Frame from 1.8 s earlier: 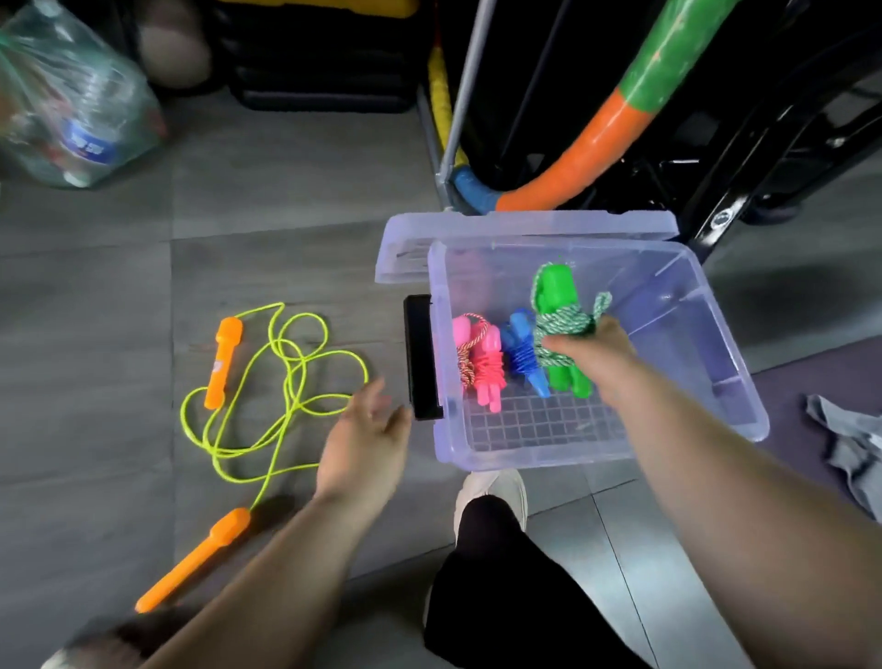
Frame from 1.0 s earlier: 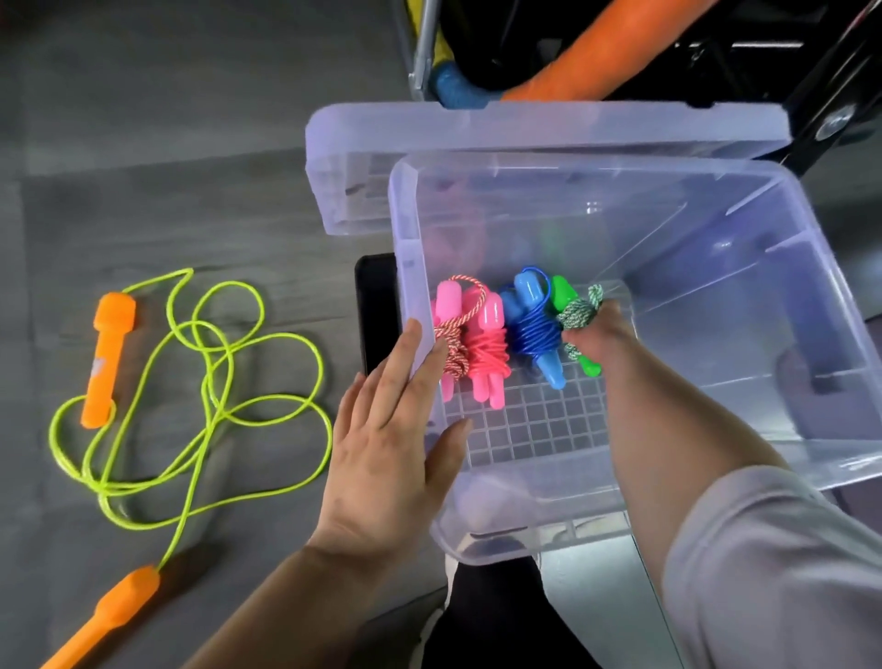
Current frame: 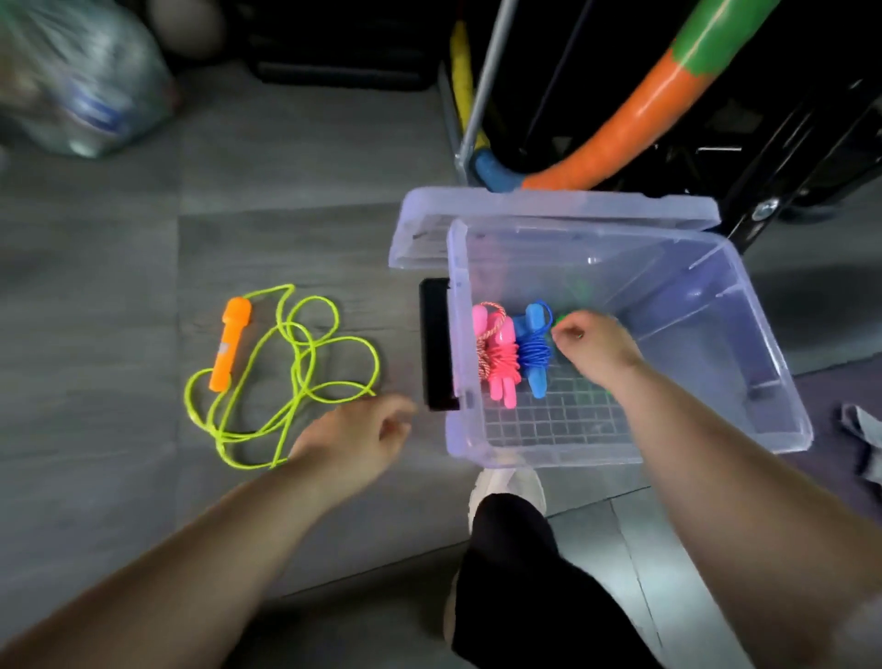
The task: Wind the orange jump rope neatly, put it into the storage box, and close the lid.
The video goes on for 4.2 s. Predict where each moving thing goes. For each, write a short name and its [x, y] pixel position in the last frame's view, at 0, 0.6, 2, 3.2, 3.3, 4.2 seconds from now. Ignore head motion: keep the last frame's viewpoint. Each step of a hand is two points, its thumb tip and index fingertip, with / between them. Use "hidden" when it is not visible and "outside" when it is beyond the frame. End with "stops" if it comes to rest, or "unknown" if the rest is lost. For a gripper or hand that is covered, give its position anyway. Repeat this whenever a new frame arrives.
orange jump rope with yellow cord: [271, 382] [271, 382] [267, 363] [37, 612] [47, 657] [72, 475]
left hand: [406, 413]/[419, 392] [14, 521]/[33, 537] outside outside outside outside/[7, 583]
right hand: [560, 327]/[551, 334] [243, 485]/[239, 468] [228, 349]/[224, 346] outside outside/[6, 488] [124, 350]/[96, 430]

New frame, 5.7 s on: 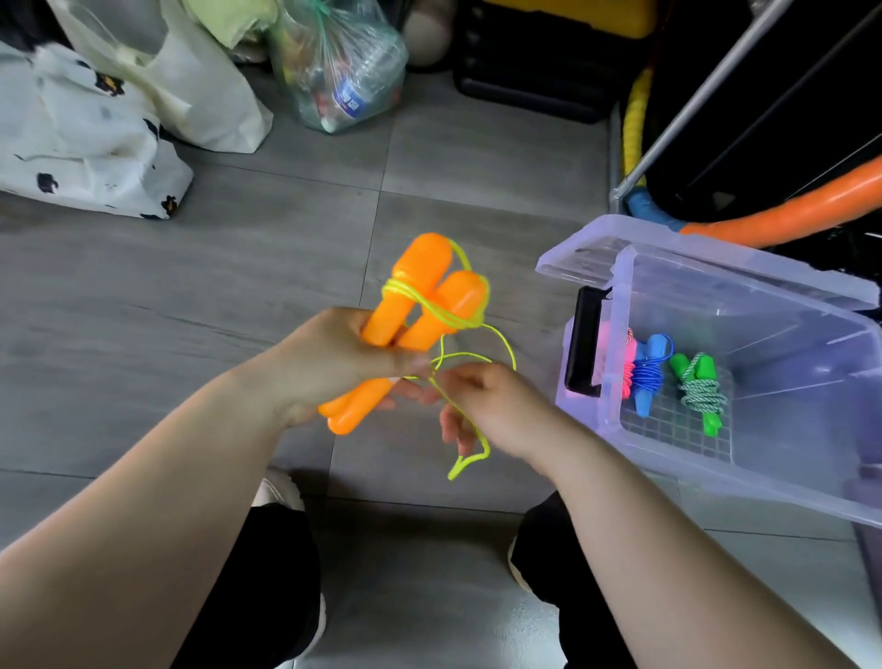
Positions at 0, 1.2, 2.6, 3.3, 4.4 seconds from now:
orange jump rope with yellow cord: [407, 324] [411, 324] [445, 460] [471, 341] [413, 423]
left hand: [437, 371]/[432, 363] [436, 382]/[423, 384] [411, 500]/[395, 481] [419, 390]/[443, 387] [390, 423]/[392, 395]
right hand: [429, 381]/[426, 410] [448, 362]/[445, 387] [430, 414]/[464, 439] [447, 355]/[485, 366] [424, 390]/[407, 383]

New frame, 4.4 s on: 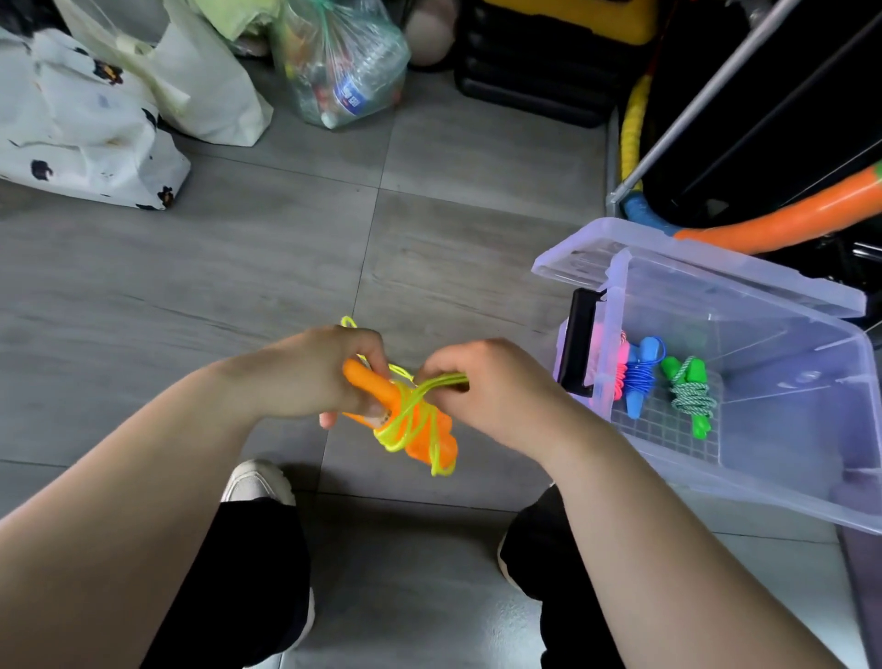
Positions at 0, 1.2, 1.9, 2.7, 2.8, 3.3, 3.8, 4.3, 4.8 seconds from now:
orange jump rope with yellow cord: [407, 417] [409, 381] [424, 265] [390, 387] [398, 396] [346, 235] [368, 345] [397, 288] [356, 292]
left hand: [384, 416]/[386, 388] [400, 360]/[385, 337] [381, 251]/[375, 279] [377, 352]/[371, 339] [394, 361]/[382, 349] [280, 220]/[287, 251] [355, 306]/[344, 302] [338, 215]/[347, 276] [317, 243]/[314, 264]
right hand: [418, 384]/[402, 377] [408, 363]/[402, 347] [406, 330]/[385, 343] [399, 351]/[395, 345] [404, 343]/[403, 341] [401, 339]/[392, 379] [416, 335]/[403, 341] [449, 306]/[456, 337] [400, 364]/[391, 355]

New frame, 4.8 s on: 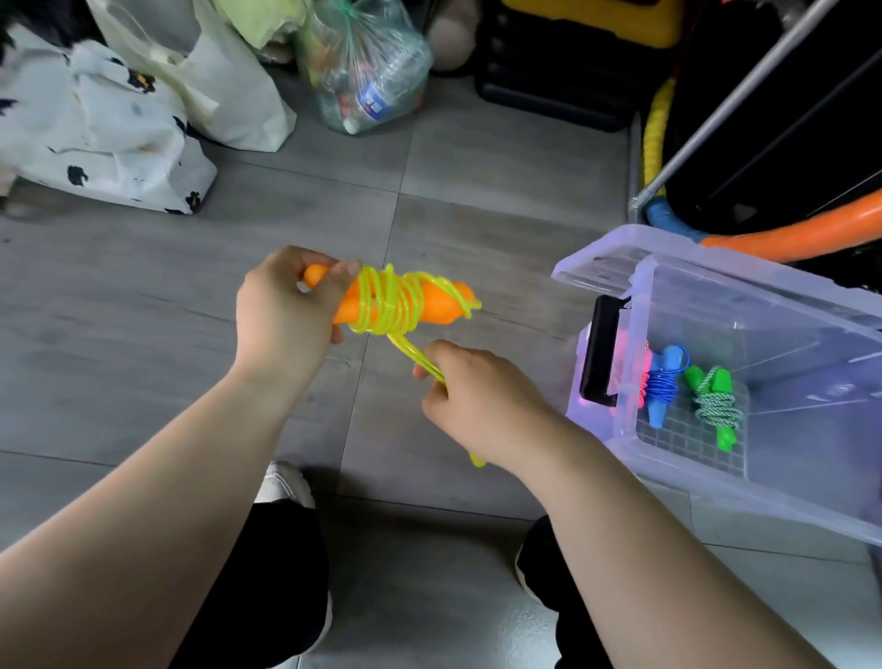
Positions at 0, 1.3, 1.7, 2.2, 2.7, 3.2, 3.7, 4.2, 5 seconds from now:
orange jump rope with yellow cord: [386, 301] [434, 278] [426, 279] [459, 269] [410, 251] [451, 294] [454, 291] [468, 281] [453, 283]
left hand: [348, 252]/[345, 272] [378, 279]/[388, 298] [396, 325]/[418, 315] [439, 290]/[470, 270] [395, 240]/[446, 255] [471, 289]/[469, 290] [474, 301]/[458, 292] [481, 314]/[463, 276] [458, 275]/[470, 293]
right hand: [428, 372]/[418, 363] [483, 275]/[476, 285] [461, 264]/[470, 267] [495, 254]/[506, 273] [484, 266]/[470, 259] [485, 302]/[476, 282] [496, 295]/[485, 298] [500, 298]/[498, 269] [502, 290]/[485, 268]

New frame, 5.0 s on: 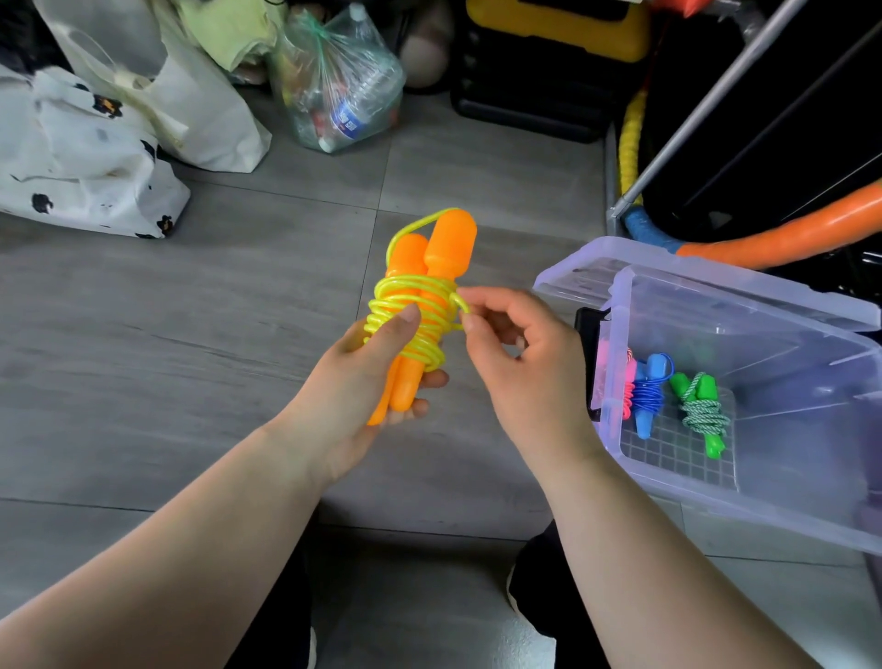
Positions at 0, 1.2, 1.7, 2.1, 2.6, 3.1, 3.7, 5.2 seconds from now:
orange jump rope with yellow cord: [416, 309] [454, 300] [448, 297] [427, 306] [453, 320] [462, 310] [463, 312] [558, 336]
left hand: [420, 301]/[437, 317] [478, 339]/[445, 290] [453, 333]/[438, 283] [429, 304]/[416, 298] [444, 347]/[438, 284] [439, 320]/[441, 290] [426, 326]/[435, 312] [476, 310]/[526, 306]
right hand: [467, 315]/[448, 293] [482, 319]/[492, 320] [470, 313]/[478, 318] [443, 334]/[435, 321] [449, 342]/[468, 360] [507, 325]/[519, 333] [483, 310]/[488, 325] [501, 314]/[512, 303]

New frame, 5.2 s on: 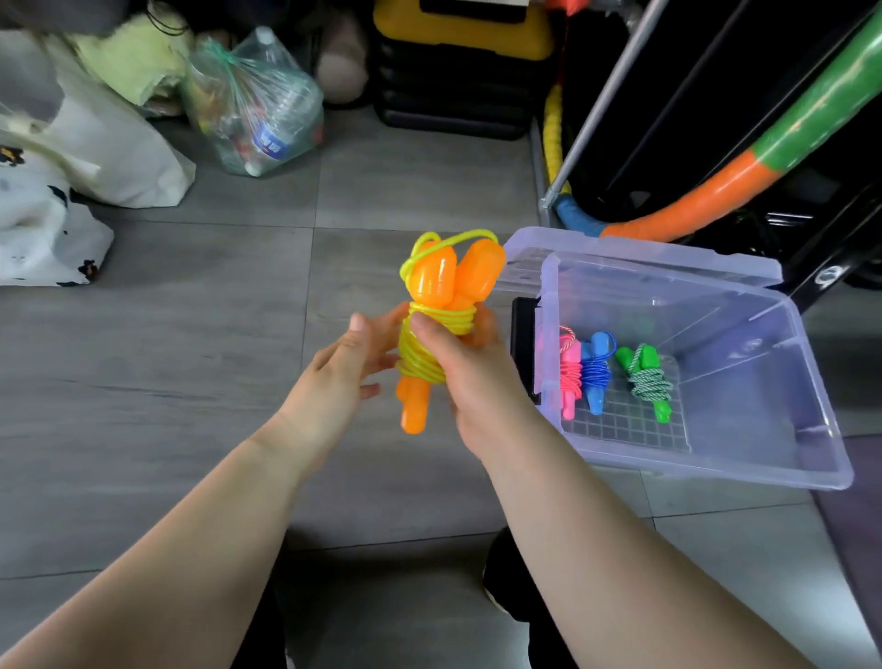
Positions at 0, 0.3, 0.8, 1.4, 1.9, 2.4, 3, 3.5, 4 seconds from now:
orange jump rope with yellow cord: [437, 328] [612, 317] [740, 380] [628, 380] [639, 390] stops
translucent purple box lid: [635, 254] [635, 254] [635, 254] [635, 254] [635, 254] [626, 266] [643, 338] [611, 382] [604, 360]
left hand: [368, 315]/[421, 304] [494, 334]/[491, 313] [572, 357]/[570, 317] [572, 361]/[575, 318] [574, 359]/[570, 314] [543, 368]/[549, 333] [446, 298]/[456, 325] [479, 389]/[470, 366] [480, 360]/[468, 334]
right hand: [403, 315]/[421, 302] [562, 302]/[581, 326] [693, 375]/[700, 377] [612, 378]/[634, 379] [657, 264]/[665, 231] [630, 272]/[635, 248] [645, 395]/[662, 370] [646, 443]/[651, 405] [653, 408]/[665, 371]

